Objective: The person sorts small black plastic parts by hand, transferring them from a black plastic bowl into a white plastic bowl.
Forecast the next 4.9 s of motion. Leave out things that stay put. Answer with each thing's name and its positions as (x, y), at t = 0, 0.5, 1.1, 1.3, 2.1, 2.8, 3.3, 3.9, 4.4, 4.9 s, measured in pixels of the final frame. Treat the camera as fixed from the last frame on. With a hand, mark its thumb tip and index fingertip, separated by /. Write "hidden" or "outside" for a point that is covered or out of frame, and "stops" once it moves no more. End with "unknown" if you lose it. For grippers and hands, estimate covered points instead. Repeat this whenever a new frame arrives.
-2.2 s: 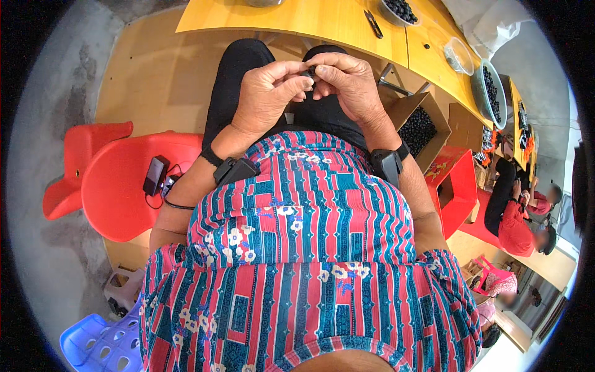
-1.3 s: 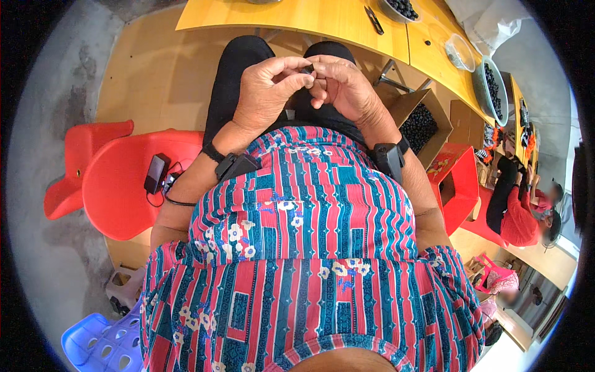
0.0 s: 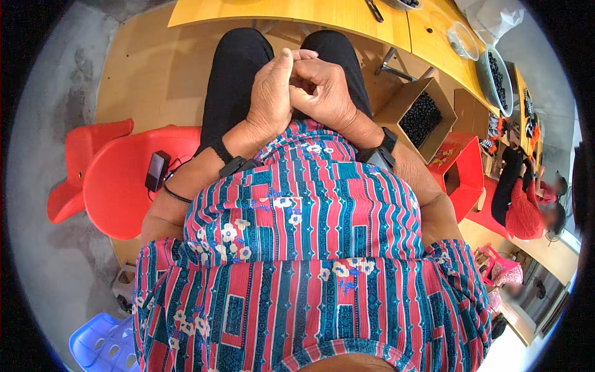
left hand: (282, 49)/(314, 58) (283, 48)/(312, 55) (305, 67)/(305, 53) (305, 66)/(304, 55) (306, 68)/(304, 57) (307, 67)/(304, 53) (306, 67)/(303, 55) (308, 69)/(310, 57) (304, 68)/(302, 57) (306, 66)/(305, 40)
right hand: (290, 89)/(292, 84) (290, 83)/(292, 83) (321, 52)/(309, 66) (320, 48)/(306, 53) (317, 52)/(305, 46) (315, 53)/(310, 47) (316, 56)/(314, 51) (316, 56)/(314, 51) (312, 57)/(305, 69) (315, 63)/(308, 68)

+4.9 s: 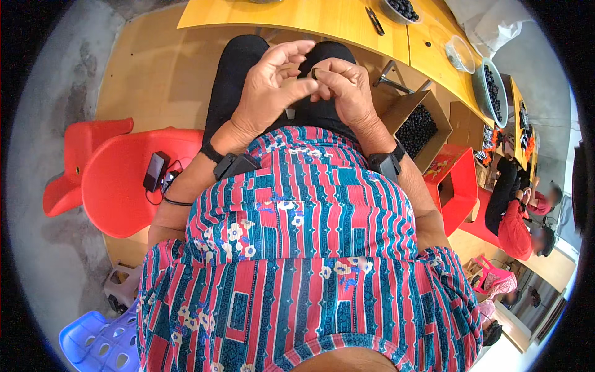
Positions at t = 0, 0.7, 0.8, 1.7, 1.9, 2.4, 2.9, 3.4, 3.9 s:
left hand: (310, 76)/(310, 51) (295, 63)/(320, 72) (295, 65)/(319, 74) (312, 79)/(311, 65) (309, 77)/(307, 63) (312, 82)/(311, 73) (311, 81)/(312, 68) stops
right hand: (318, 73)/(311, 78) (294, 95)/(298, 92) (293, 95)/(296, 92) (327, 61)/(312, 74) (321, 63)/(309, 74) (320, 68)/(311, 58) (324, 65)/(316, 61) stops

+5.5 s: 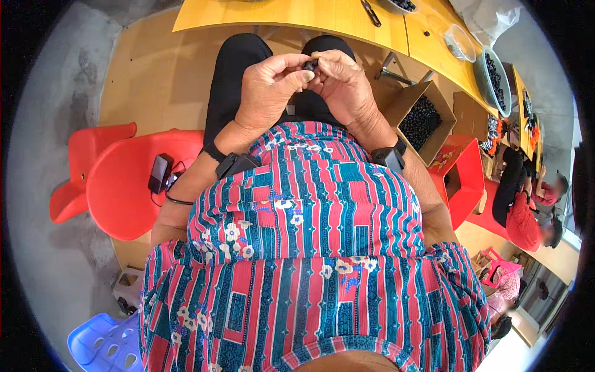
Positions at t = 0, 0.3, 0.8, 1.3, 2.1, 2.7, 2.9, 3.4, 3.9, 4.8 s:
left hand: (309, 74)/(310, 63) (307, 76)/(309, 63) (309, 77)/(309, 62) (293, 55)/(313, 52) (288, 61)/(309, 75) (307, 76)/(309, 61) (304, 75)/(303, 61) (306, 74)/(306, 65) (305, 72)/(305, 64) (304, 77)/(304, 65)
right hand: (325, 62)/(317, 59) (322, 62)/(310, 61) (322, 63)/(311, 74) (300, 77)/(297, 79) (294, 88)/(290, 80) (320, 60)/(308, 74) (318, 59)/(307, 74) (318, 61)/(308, 58) (313, 65)/(306, 62) (315, 68)/(310, 81)

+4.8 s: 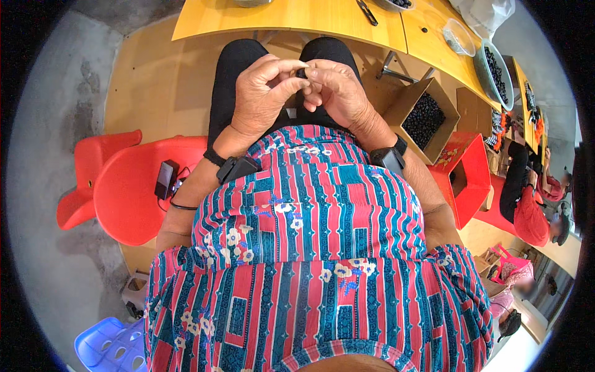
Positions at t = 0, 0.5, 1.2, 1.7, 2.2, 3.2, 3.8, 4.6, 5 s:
left hand: (302, 80)/(301, 68) (303, 60)/(320, 65) (295, 70)/(315, 79) (305, 81)/(306, 66) (306, 80)/(305, 68) (305, 80)/(303, 65) (301, 76)/(307, 66) stops
right hand: (312, 71)/(307, 84) (289, 96)/(291, 91) (289, 102)/(289, 92) (321, 66)/(310, 81) (319, 64)/(309, 58) (318, 63)/(311, 61) (315, 68)/(309, 63) stops

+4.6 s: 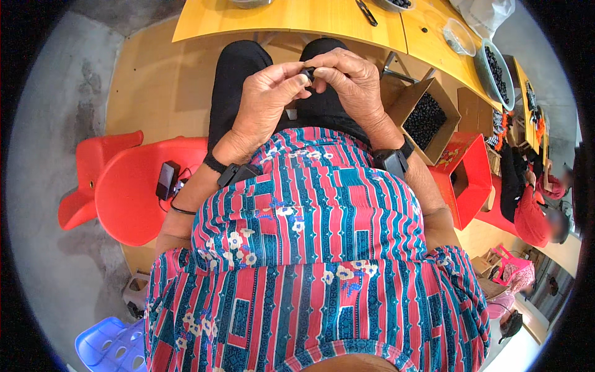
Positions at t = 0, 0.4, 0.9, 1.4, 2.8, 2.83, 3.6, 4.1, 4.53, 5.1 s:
right hand: (317, 70)/(310, 67) (315, 70)/(310, 64) (316, 62)/(307, 77) (310, 70)/(307, 83) (321, 67)/(309, 81) (322, 66)/(310, 80) (319, 66)/(312, 80) (319, 64)/(312, 78) (316, 66)/(309, 65) (315, 68)/(310, 65)

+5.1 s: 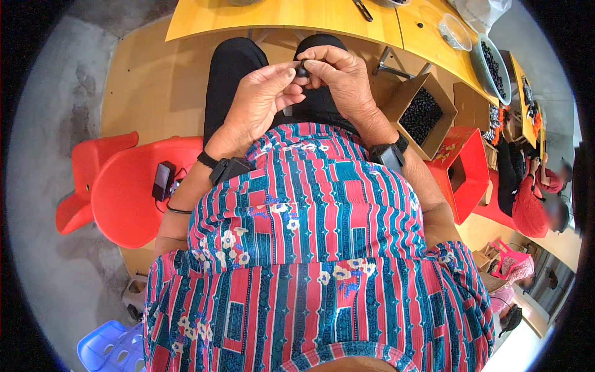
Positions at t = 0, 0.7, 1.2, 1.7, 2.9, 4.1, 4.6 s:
right hand: (308, 62)/(303, 60) (310, 65)/(305, 59) (310, 67)/(309, 60) (309, 68)/(302, 60) (306, 59)/(299, 76) stops

